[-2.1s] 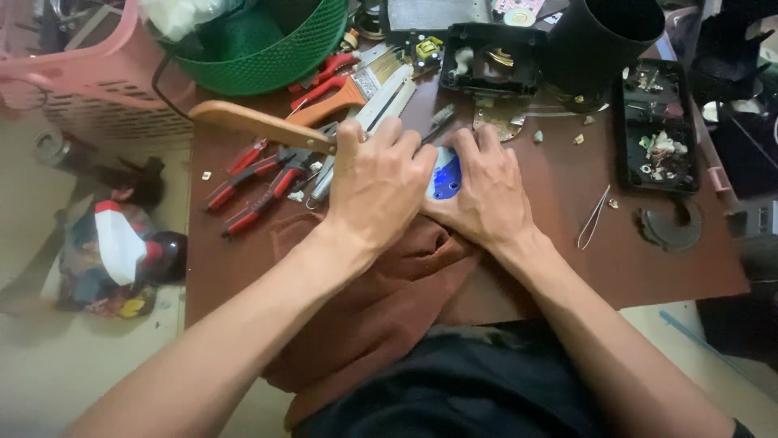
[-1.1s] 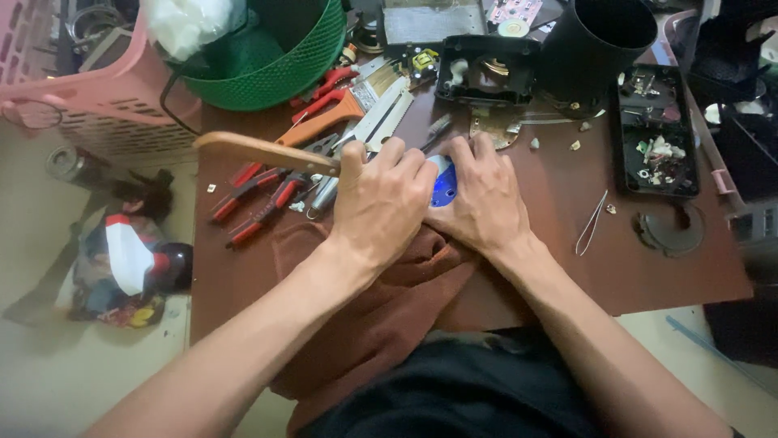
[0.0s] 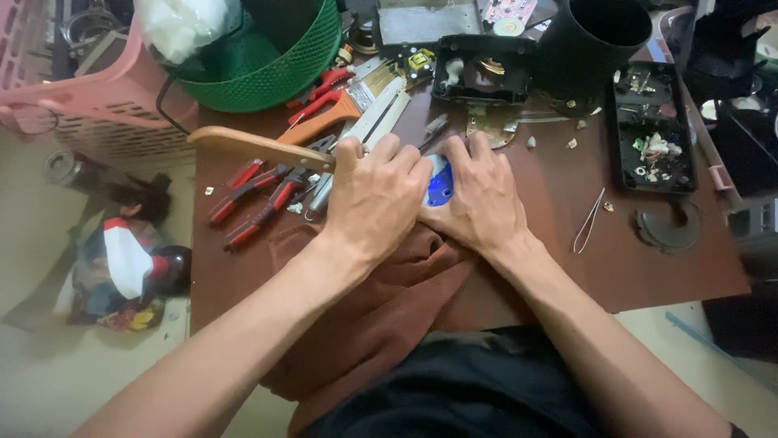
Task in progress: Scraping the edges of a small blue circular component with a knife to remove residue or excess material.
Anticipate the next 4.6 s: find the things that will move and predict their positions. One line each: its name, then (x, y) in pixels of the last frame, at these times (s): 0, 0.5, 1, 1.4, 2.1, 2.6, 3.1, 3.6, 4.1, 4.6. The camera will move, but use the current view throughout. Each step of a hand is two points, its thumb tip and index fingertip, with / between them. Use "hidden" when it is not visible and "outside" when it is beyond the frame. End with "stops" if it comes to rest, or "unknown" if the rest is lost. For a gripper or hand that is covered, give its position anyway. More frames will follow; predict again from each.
left hand: (412, 173)/(417, 176) (416, 172)/(420, 174) (414, 174)/(415, 175) (420, 181)/(422, 183) (417, 179)/(420, 179) (421, 175)/(415, 174) (429, 179)/(414, 174) (426, 188)/(414, 178) (429, 198)/(417, 175) (422, 176)/(416, 179)

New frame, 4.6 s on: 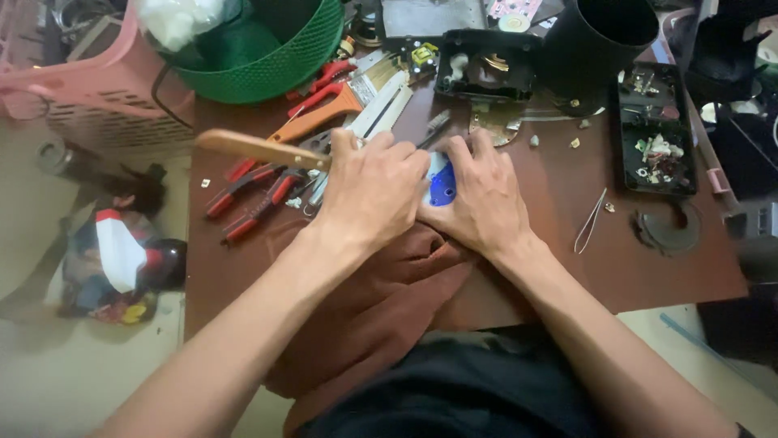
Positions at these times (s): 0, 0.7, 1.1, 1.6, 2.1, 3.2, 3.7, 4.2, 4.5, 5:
wooden-handled knife: (312, 161) (301, 285) (359, 288) (338, 272) (326, 273) (317, 245) (325, 233) (316, 237) stops
left hand: (426, 173)/(419, 175) (399, 227)/(407, 216) (370, 259)/(410, 237) (405, 234)/(418, 215) (400, 227)/(406, 213) (390, 209)/(397, 195) (396, 199)/(398, 187) (386, 198)/(390, 186) (400, 200)/(396, 185) (387, 197)/(386, 188)
right hand: (420, 192)/(439, 152) (424, 219)/(413, 219) (440, 199)/(436, 193) (431, 204)/(427, 203) (429, 207)/(424, 200) (418, 191)/(452, 140) (429, 191)/(456, 140) (420, 204)/(461, 140) (420, 210)/(451, 151) (414, 216)/(443, 155)

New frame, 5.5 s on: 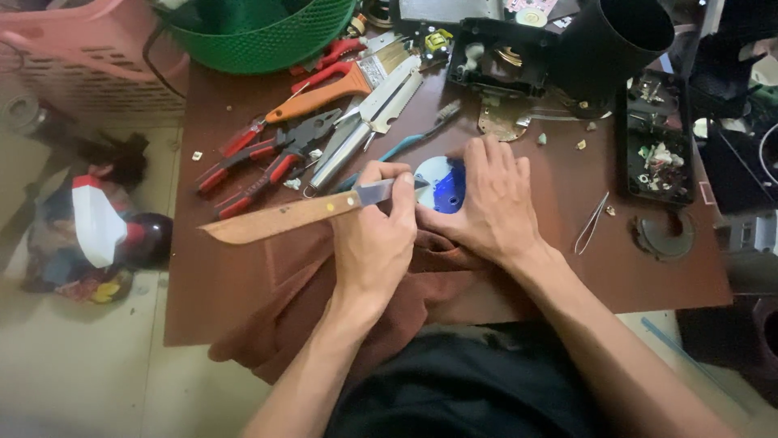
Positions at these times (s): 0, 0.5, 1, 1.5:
wooden-handled knife: (329, 206) (334, 199) (344, 203) (358, 221)
right hand: (415, 215)/(456, 161) (414, 216)/(460, 166) (421, 213)/(466, 166) (423, 195)/(467, 168)

